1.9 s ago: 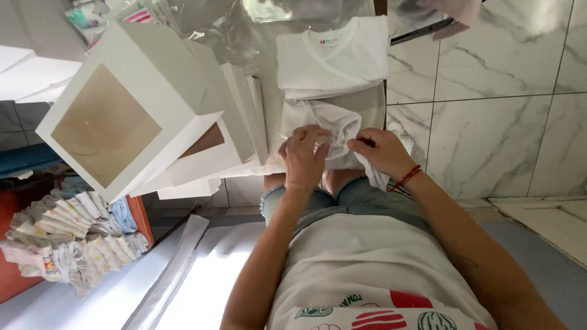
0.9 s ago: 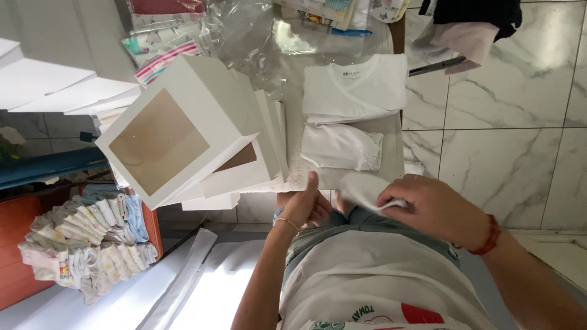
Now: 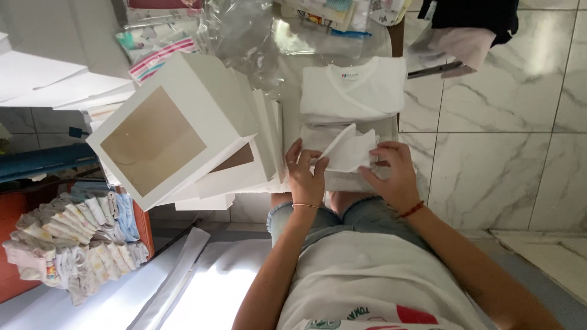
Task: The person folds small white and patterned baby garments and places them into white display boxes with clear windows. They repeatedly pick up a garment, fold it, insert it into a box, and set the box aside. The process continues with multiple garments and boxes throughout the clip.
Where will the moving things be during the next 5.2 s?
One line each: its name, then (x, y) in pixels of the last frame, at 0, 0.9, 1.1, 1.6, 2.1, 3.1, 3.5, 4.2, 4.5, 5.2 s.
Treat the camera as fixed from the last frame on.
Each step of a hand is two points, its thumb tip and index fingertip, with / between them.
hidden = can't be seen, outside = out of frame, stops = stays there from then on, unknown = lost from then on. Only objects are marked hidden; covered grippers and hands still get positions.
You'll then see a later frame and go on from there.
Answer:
white window box: (172, 130) (172, 130) (172, 130) (172, 130) (172, 130) (172, 130) (172, 130) (172, 130) (172, 130) (243, 161)
small white baby hat: (349, 149) (338, 144) (336, 145) (347, 155) (347, 155) (347, 155) (347, 155) hidden hidden hidden
white wrap baby shirt: hidden hidden hidden hidden hidden (371, 95) (421, 98) (325, 151) (264, 171) (264, 171)
white wrap baby shirt: (353, 88) (353, 88) (353, 88) (353, 88) (353, 88) (347, 63) (321, 37) (297, 83) stops
left hand: (326, 159)/(319, 155) (306, 150)/(306, 151) (305, 153)/(304, 153) (327, 183)/(307, 165) (377, 115)/(385, 78) (344, 83)/(346, 62) (325, 88)/(319, 41) (261, 218)/(271, 216) (188, 199)/(103, 103) (44, 243)/(131, 178)
right hand: (360, 167)/(372, 152) (366, 165)/(358, 153) (368, 166)/(359, 151) (384, 146)/(381, 142) (424, 117)/(429, 112) (375, 81)/(395, 85) (456, 127)/(447, 117) (359, 156)/(371, 138) (273, 168)/(267, 129) (333, 185)/(326, 175)

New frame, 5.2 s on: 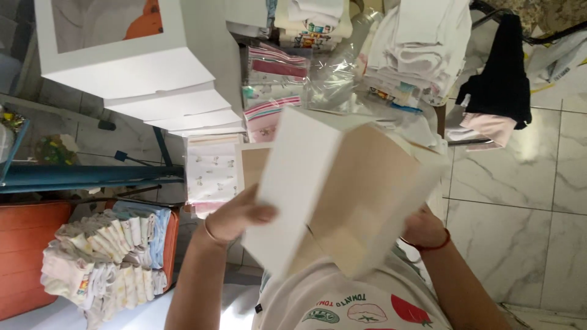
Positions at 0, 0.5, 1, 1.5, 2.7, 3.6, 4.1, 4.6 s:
white window box: (339, 192) (368, 205) (286, 160) (293, 155) (316, 155) (326, 150) (321, 140) (321, 134)
white wrap baby shirt: (395, 194) (395, 194) (395, 194) (393, 201) (463, 191) (315, 193) (320, 177) (318, 172)
left hand: (269, 218)/(300, 187) (265, 182)/(322, 172) (297, 192)/(285, 173) (275, 187)/(265, 169) (265, 185)/(262, 167) (267, 192)/(282, 177) (274, 184)/(277, 167) (268, 171)/(279, 156)
right hand: (400, 225)/(395, 215) (375, 212)/(373, 192) (389, 204)/(398, 169) (413, 203)/(419, 207) (524, 241)/(519, 219) (356, 200)/(379, 198) (363, 165)/(365, 129) (373, 181)/(339, 172)

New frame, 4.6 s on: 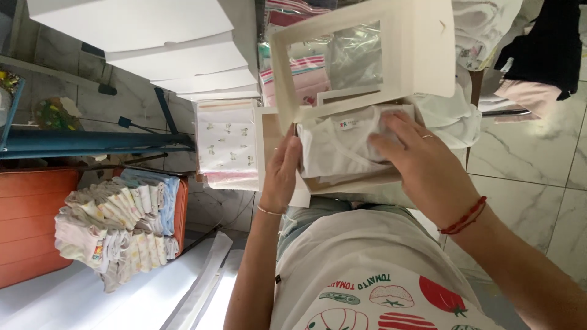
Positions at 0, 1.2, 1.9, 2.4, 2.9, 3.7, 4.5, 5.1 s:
white window box: (360, 99) (357, 100) (361, 103) (367, 102) (374, 108) (402, 163) outside outside
white wrap baby shirt: (350, 144) (375, 135) (362, 146) (361, 146) (368, 141) (377, 165) outside outside
left hand: (294, 141)/(304, 125) (296, 189)/(266, 150) (317, 153)/(284, 134) (306, 156)/(313, 136) (304, 109)/(264, 31) (335, 202)/(297, 147) (330, 166)/(320, 143) (403, 156)/(328, 104)
right hand: (415, 155)/(375, 144) (308, 183)/(295, 166) (426, 131)/(431, 134) (412, 146)/(403, 119) (423, 98)/(425, 25) (452, 179)/(462, 127) outside outside

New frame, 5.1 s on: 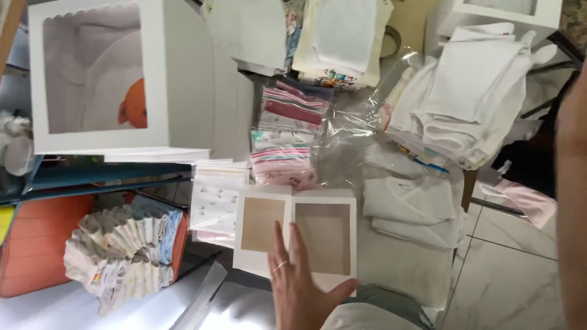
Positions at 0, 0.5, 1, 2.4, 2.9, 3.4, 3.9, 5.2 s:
white window box: (500, 14) (503, 59) (503, 59) (503, 59) (503, 59) (503, 59) (503, 59) hidden
white window box: (323, 237) (353, 283) outside (348, 326) outside (336, 319) (345, 295) (286, 208)
white wrap baby shirt: outside (525, 44) hidden hidden hidden hidden hidden hidden
left hand: (361, 280)/(291, 224) outside/(315, 257) outside/(306, 301) outside outside outside outside (285, 313)/(249, 276)
right hand: (584, 54)/(557, 38) (395, 286)/(373, 254) outside/(355, 312) outside outside outside (391, 317)/(387, 310) (424, 215)/(417, 196)

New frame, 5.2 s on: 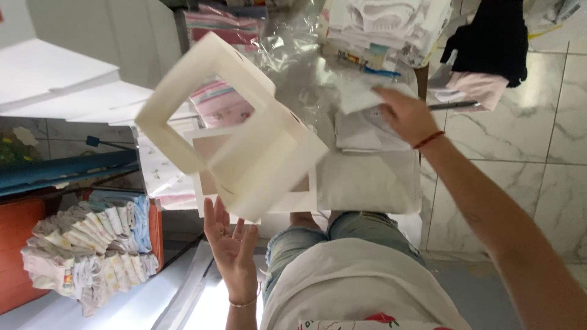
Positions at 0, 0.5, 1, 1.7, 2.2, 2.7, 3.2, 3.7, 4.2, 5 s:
white window box: (237, 133) (232, 105) stops
white wrap baby shirt: (367, 93) (382, 180) hidden hidden hidden hidden hidden hidden hidden hidden
white wrap baby shirt: hidden hidden (378, 102) (391, 183) (388, 187) stops
folded white baby pants: hidden hidden (374, 133) (390, 128) (385, 127) (388, 134) (391, 135) (393, 125) (395, 125) (355, 182)
left hand: (252, 228)/(206, 202) (292, 227)/(290, 215) (351, 166)/(338, 151) (385, 116)/(381, 121) (372, 121)/(365, 123) (380, 133)/(380, 134) (390, 136)/(388, 131) (373, 157)/(362, 134) (377, 133)/(365, 131) (259, 196)/(250, 181)
right hand: (382, 111)/(372, 93) (370, 191)/(372, 180) (400, 115)/(399, 101) (390, 200)/(387, 181) (406, 124)/(411, 111) (406, 126)/(402, 124) (411, 126)/(407, 119) (427, 124)/(418, 107) (408, 127)/(426, 108) (415, 179)/(402, 147)

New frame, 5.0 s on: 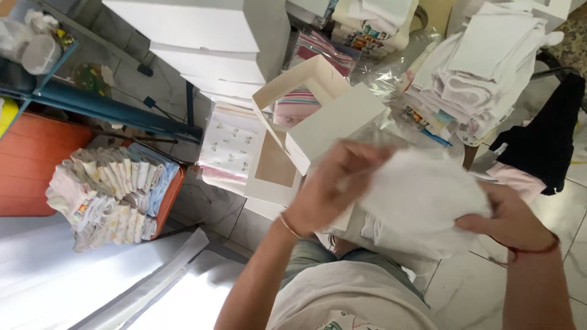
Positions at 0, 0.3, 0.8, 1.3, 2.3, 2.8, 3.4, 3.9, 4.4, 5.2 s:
white window box: (319, 112) (322, 119) (359, 146) (362, 162) (356, 155) (352, 151) stops
folded white baby pants: (424, 200) (481, 182) (332, 199) (344, 190) (337, 177) stops
small white baby hat: hidden hidden hidden hidden outside outside (359, 208) (385, 252) (357, 215) (351, 180)
left hand: (363, 174)/(365, 159) (314, 165)/(290, 137) (318, 221)/(315, 214) (324, 224)/(316, 222) unknown
right hand: (460, 226)/(454, 195) (506, 206)/(510, 178) (366, 186)/(355, 174) (372, 180)/(351, 172) outside/(376, 3) outside (436, 290)/(400, 275) (423, 252)/(433, 211) (391, 207)/(386, 198) (434, 200)/(431, 186)

